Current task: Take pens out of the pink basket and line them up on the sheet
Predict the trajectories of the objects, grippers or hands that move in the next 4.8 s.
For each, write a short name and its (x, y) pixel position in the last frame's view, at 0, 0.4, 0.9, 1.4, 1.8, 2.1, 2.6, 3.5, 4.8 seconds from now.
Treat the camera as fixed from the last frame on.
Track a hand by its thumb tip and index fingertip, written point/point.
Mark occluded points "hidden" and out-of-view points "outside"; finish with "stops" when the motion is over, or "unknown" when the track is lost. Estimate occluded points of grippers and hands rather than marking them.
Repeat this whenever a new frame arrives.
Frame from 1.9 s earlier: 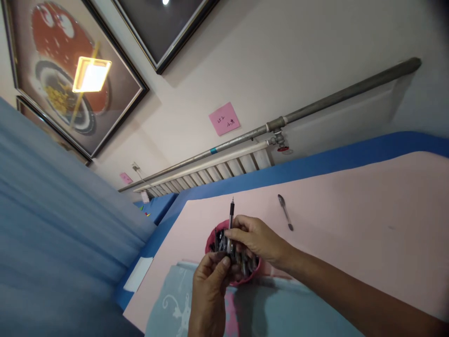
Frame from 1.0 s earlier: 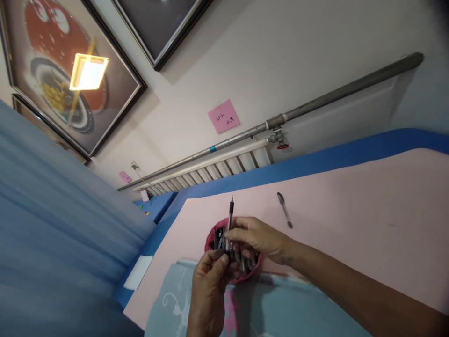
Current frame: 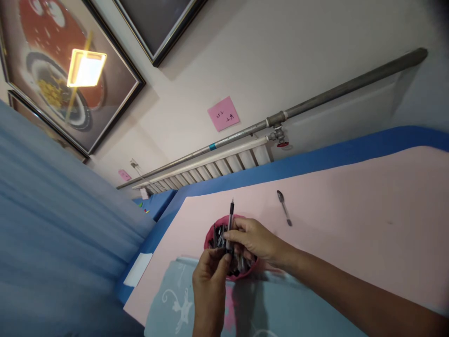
black gel pen: (230, 226) (230, 225) (250, 210) (250, 213) stops
left hand: (229, 255)/(229, 253) (225, 252)/(227, 253) (222, 262)/(223, 258) (216, 270)/(219, 266) (218, 273)/(225, 268) stops
right hand: (225, 233)/(225, 238) (226, 234)/(226, 237) (246, 216)/(249, 220) (246, 218)/(250, 224) stops

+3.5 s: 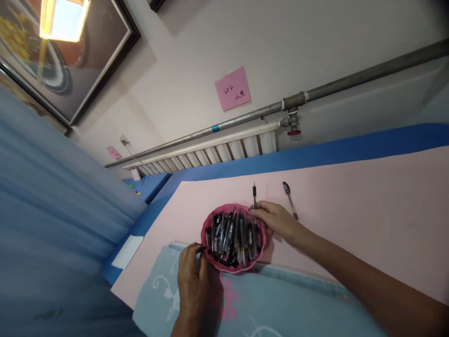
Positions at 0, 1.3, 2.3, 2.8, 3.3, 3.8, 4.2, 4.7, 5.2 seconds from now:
black gel pen: (255, 204) (254, 204) (225, 239) (226, 242) (220, 244) (216, 249) (216, 243) stops
right hand: (251, 210)/(253, 215) (251, 211)/(252, 216) (236, 244)/(227, 244) (238, 246)/(234, 248) (233, 246)/(234, 250) (227, 251)/(230, 263) (227, 248)/(228, 257) (229, 250)/(225, 252) (229, 247)/(228, 251)

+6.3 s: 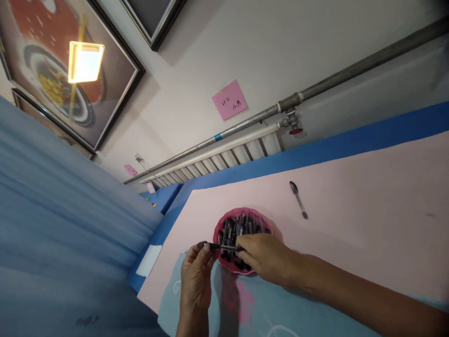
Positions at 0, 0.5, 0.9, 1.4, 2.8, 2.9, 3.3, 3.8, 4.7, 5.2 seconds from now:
black gel pen: (227, 248) (232, 232) (238, 214) (236, 213) (232, 242) (232, 243) (242, 214) (307, 198) stops
black pen cap: (204, 245) (208, 242) (210, 243) (213, 243) (213, 249) (214, 249) hidden hidden hidden hidden
left hand: (209, 244)/(205, 245) (213, 244)/(212, 240) (229, 252)/(229, 248) (219, 246)/(219, 242) (214, 251)/(215, 246) (215, 252)/(217, 247) (221, 250)/(213, 236) (228, 259)/(225, 247) (222, 238)/(226, 238) (245, 253)/(248, 249)
right hand: (240, 252)/(244, 259) (244, 235)/(241, 240) (247, 220)/(244, 223) (250, 218)/(242, 217) (248, 236)/(249, 241) (249, 238)/(249, 244) (257, 213)/(256, 216) (314, 197)/(309, 198) (263, 215)/(263, 221) (245, 219)/(238, 220)

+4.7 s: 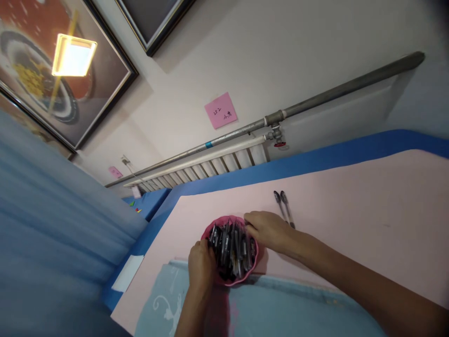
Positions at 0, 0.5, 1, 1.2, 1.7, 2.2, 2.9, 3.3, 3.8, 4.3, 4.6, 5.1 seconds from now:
clear-barrel gel pen: hidden (228, 257) (231, 257) (233, 258) (221, 266) (214, 263) (221, 254) (226, 258) (228, 257) (230, 256) (231, 252) (225, 248)
pen ink refill: hidden hidden hidden hidden (249, 216) (249, 227) (228, 235) (235, 218) (236, 214) (236, 215) (235, 215) hidden
left hand: (208, 247)/(212, 247) (229, 262)/(233, 259) (233, 268)/(236, 268) (235, 272)/(236, 272) (223, 275)/(225, 270) (215, 269)/(216, 264) (230, 263)/(229, 260) (231, 271)/(230, 268) (235, 274)/(232, 272) (235, 275)/(232, 273) (233, 277)/(232, 275) (223, 261)/(225, 254)
right hand: (249, 223)/(249, 229) (230, 227)/(224, 228) (231, 234)/(230, 232) (233, 227)/(235, 225) (252, 197)/(257, 198) (248, 205)/(251, 204) (228, 230)/(228, 231) (233, 216)/(234, 219) (236, 210)/(237, 212) (235, 212)/(236, 215) (234, 216)/(236, 219) (224, 245)/(221, 247)

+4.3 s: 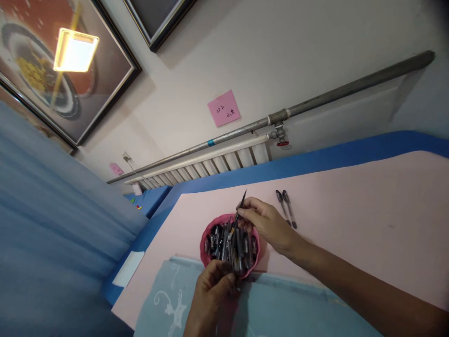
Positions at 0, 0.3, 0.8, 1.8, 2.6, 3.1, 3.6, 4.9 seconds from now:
clear-barrel gel pen: (232, 253) (233, 249) (227, 245) (241, 220) (238, 222) (232, 224) stops
left hand: (237, 272)/(234, 270) (234, 274)/(233, 272) (225, 257)/(227, 252) (226, 270)/(230, 274) (214, 243)/(214, 242) (212, 243)/(208, 242) (214, 245)/(212, 242) (214, 242)/(218, 246)
right hand: (238, 209)/(239, 213) (237, 214)/(238, 216) (226, 242)/(223, 245) (238, 214)/(242, 220) (235, 216)/(237, 221) (232, 216)/(233, 219) (230, 217)/(231, 220) (231, 217)/(230, 222)

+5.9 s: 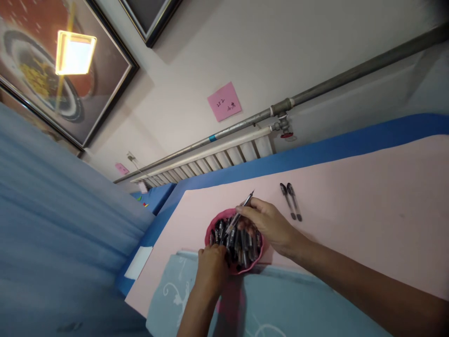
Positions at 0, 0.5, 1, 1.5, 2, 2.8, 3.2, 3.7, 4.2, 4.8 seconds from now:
clear-barrel gel pen: (238, 215) (239, 214) (239, 260) (238, 258) (242, 256) (242, 230) (241, 230) (242, 228) (250, 212) (251, 212)
left hand: (222, 260)/(228, 260) (224, 261)/(230, 264) (209, 232)/(208, 232) (211, 234)/(212, 234) (219, 235)/(220, 237) (253, 254)/(246, 264) (251, 255)/(248, 268) (246, 252)/(247, 260) (206, 252)/(208, 253) (214, 251)/(216, 247)
right hand: (236, 207)/(238, 211) (237, 206)/(238, 210) (226, 249)/(239, 253) (228, 254)/(241, 260) (226, 249)/(234, 251) (233, 217)/(242, 222) (233, 219)/(239, 225) (234, 218)/(243, 224) (243, 204)/(251, 212) (243, 205)/(252, 213)

